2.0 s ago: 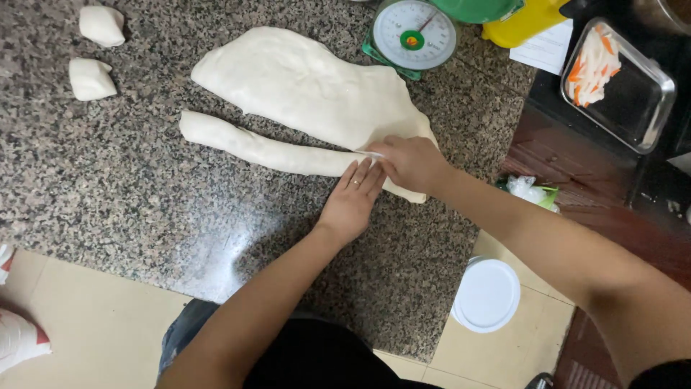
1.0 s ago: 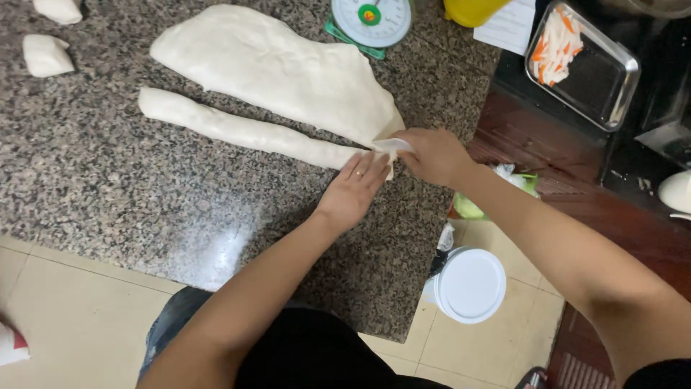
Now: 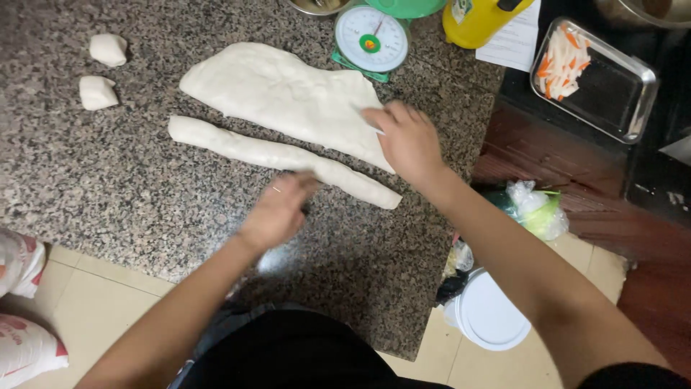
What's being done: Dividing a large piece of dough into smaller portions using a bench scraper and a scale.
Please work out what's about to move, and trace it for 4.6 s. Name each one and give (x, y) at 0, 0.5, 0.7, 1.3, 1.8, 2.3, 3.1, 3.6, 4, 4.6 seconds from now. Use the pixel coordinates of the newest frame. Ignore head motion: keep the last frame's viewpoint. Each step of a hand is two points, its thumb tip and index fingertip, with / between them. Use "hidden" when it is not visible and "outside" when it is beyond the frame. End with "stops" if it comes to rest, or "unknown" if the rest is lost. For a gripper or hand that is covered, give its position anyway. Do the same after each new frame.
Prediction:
white plastic bench scraper: (374, 126) (377, 118) (377, 118) (377, 118) (377, 118) (377, 103) (269, 158) (185, 202) (194, 184) (279, 211)
long dough strip: (286, 157) (293, 158) (296, 162) (284, 223) (285, 253) (281, 248) (283, 236) (279, 241) (288, 243) (296, 247)
small dough piece: hidden hidden hidden hidden hidden hidden hidden hidden (201, 198) (227, 99)
left hand: (303, 212)/(320, 183) (229, 164)/(233, 123) (229, 162)/(238, 132) (182, 200)/(205, 194) (196, 235)/(209, 209) (172, 218)/(183, 179) (203, 222)/(220, 187) (205, 220)/(216, 192) (204, 217)/(216, 191) (231, 117)/(238, 72)
right hand: (377, 127)/(365, 113) (350, 193)/(372, 164) (352, 200)/(371, 175) (384, 270)/(386, 240) (391, 230)/(398, 213) (379, 114)/(400, 91) (276, 171)/(287, 157) (192, 205)/(212, 193) (194, 198)/(212, 181) (287, 200)/(310, 205)

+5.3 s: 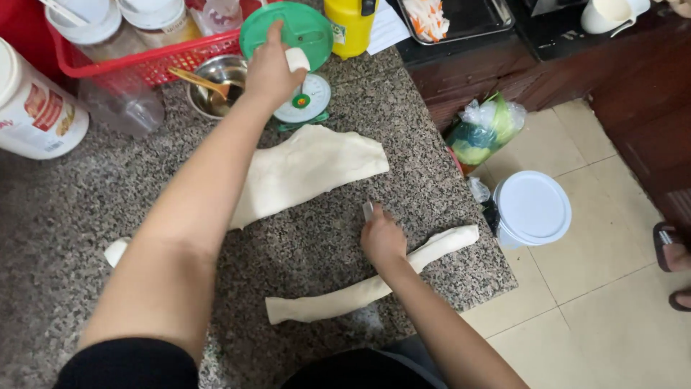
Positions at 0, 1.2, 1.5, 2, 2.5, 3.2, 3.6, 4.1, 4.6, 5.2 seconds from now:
white plastic bench scraper: (369, 213) (353, 214) (297, 271) (255, 314) (242, 292) (365, 216) (377, 202) (378, 195) (373, 211) (356, 207)
long dough strip: (378, 286) (378, 286) (378, 286) (371, 272) stops
thin dough scrap: hidden hidden hidden hidden hidden (280, 89) (290, 47) (286, 42) (346, 201) (344, 218)
left hand: (299, 75)/(277, 20) (287, 246)/(291, 235) (270, 306)/(269, 286) (293, 296)/(288, 282) (282, 292)/(281, 283) (277, 102)/(275, 71) (275, 48)/(281, 26) (283, 49)/(285, 27) (341, 205)/(345, 178) (345, 220)/(338, 193)
right hand: (372, 226)/(378, 207) (365, 220)/(369, 211) (315, 255)/(327, 238) (289, 295)/(300, 272) (278, 279)/(291, 256) (374, 216)/(382, 205) (376, 211)/(387, 201) (376, 209)/(386, 201) (370, 207)/(381, 196) (357, 218)/(362, 204)

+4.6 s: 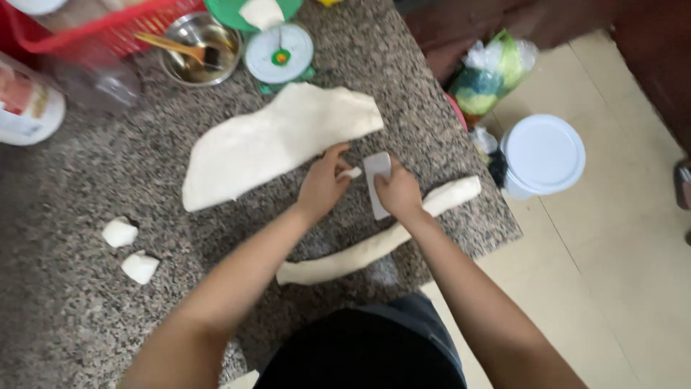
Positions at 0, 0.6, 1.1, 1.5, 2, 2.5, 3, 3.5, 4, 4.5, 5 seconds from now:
white plastic bench scraper: (379, 184) (361, 181) (358, 170) (357, 171) (355, 172) (345, 191) (291, 223) (284, 217) (288, 214) stops
small dough piece: (120, 232) (120, 232) (120, 232) (120, 232) (120, 232) (120, 232) (120, 232) (120, 232) (120, 232) (137, 233) (182, 240)
small dough piece: (261, 12) (261, 12) (261, 12) (261, 12) (278, 20) (218, 261) (173, 280) (174, 204) (172, 208) (165, 208) (165, 208)
thin dough scrap: (350, 173) (351, 190) outside hidden hidden hidden hidden hidden hidden hidden hidden
left hand: (345, 177)/(347, 148) (352, 192)/(342, 164) outside outside (286, 43)/(268, 14) (195, 249)/(208, 246) (156, 269)/(165, 266) (162, 196)/(147, 192) (181, 211)/(158, 192) (155, 243)/(131, 222) (184, 252)/(173, 231)
right hand: (377, 175)/(388, 162) (364, 189)/(368, 173) (364, 181)/(361, 162) (362, 184)/(362, 163) (359, 186)/(360, 164) (337, 186)/(354, 172) (283, 216)/(294, 194) (278, 219)/(291, 195) (280, 213)/(295, 195) stops

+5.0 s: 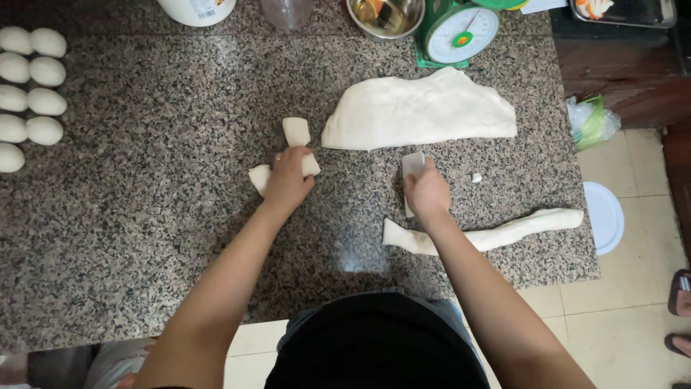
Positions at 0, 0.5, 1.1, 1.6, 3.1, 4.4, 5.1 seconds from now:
white plastic bench scraper: (412, 179) (409, 181) (420, 207) (431, 254) (515, 208) (525, 209) (468, 230)
long dough strip: (484, 240) (484, 240) (484, 240) (488, 239) (525, 238) stops
small dough piece: (261, 179) (263, 183) (308, 200) stops
left hand: (307, 177)/(306, 153) (270, 197)/(265, 175) (346, 237)/(350, 211) (403, 252)/(408, 231) (494, 13)/outside (473, 189)/(477, 186) (418, 242)/(414, 225)
right hand: (410, 176)/(425, 166) (409, 176)/(424, 163) (417, 202)/(429, 189) (430, 252)/(444, 239) (523, 200)/(525, 197) (531, 198)/(537, 200) (468, 220)/(474, 217)

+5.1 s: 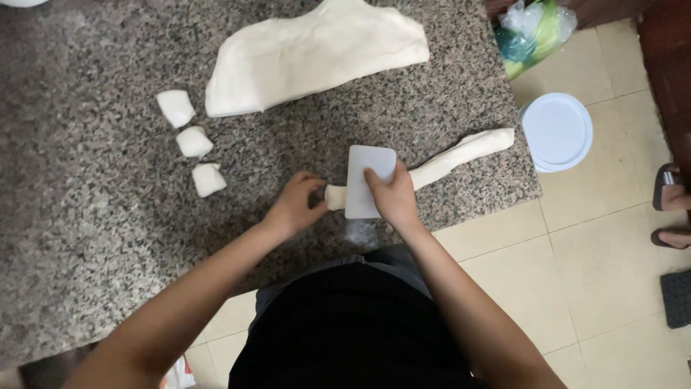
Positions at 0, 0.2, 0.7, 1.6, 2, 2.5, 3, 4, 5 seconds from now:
white plastic bench scraper: (370, 182) (353, 201) (330, 205) (379, 161) (404, 146) (393, 144) (418, 153) (346, 181) (352, 218)
long dough strip: (421, 176) (414, 181) (410, 182) (412, 182) (412, 182) (412, 182) (412, 182) (412, 182) (391, 192)
small dough piece: outside outside outside outside outside outside outside (233, 225) (218, 230)
left hand: (324, 204)/(323, 186) (330, 208)/(328, 189) (324, 210)/(318, 202) (306, 7)/outside outside outside outside (234, 220)/(221, 215) (334, 227)/(335, 186)
right hand: (364, 172)/(378, 166) (348, 190)/(362, 180) (332, 210)/(344, 192) (375, 148)/(392, 143) (404, 135)/(412, 129) (395, 135)/(403, 127) (419, 143)/(427, 138) (337, 173)/(352, 166) (345, 213)/(360, 192)

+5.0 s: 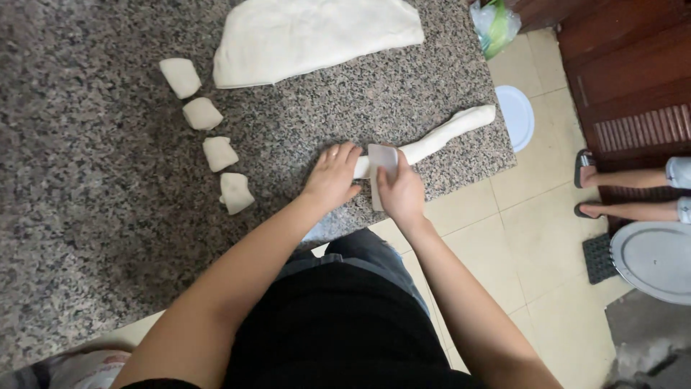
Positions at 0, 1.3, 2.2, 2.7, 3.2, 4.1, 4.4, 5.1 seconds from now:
white plastic bench scraper: (382, 175) (440, 105) (451, 112) (432, 125) (407, 142) (412, 158) (397, 159) (435, 116)
long dough strip: (415, 151) (447, 152) (447, 152) (447, 152) (447, 152) (437, 140) (436, 136) (450, 129)
small dough piece: hidden outside outside outside (157, 50) (161, 55) stops
small dough piece: hidden hidden hidden hidden hidden hidden (376, 161) (363, 59)
left hand: (355, 190)/(358, 149) outside outside outside (166, 56)/(139, 45) (377, 175)/(380, 137) (380, 177)/(377, 147) (367, 81)/(359, 37)
right hand: (377, 170)/(389, 151) (444, 97)/(451, 87) (458, 103)/(456, 98) (438, 117)/(437, 114) (402, 130)/(411, 126) (408, 151)/(425, 135) (396, 159)/(406, 144) (435, 104)/(448, 94)

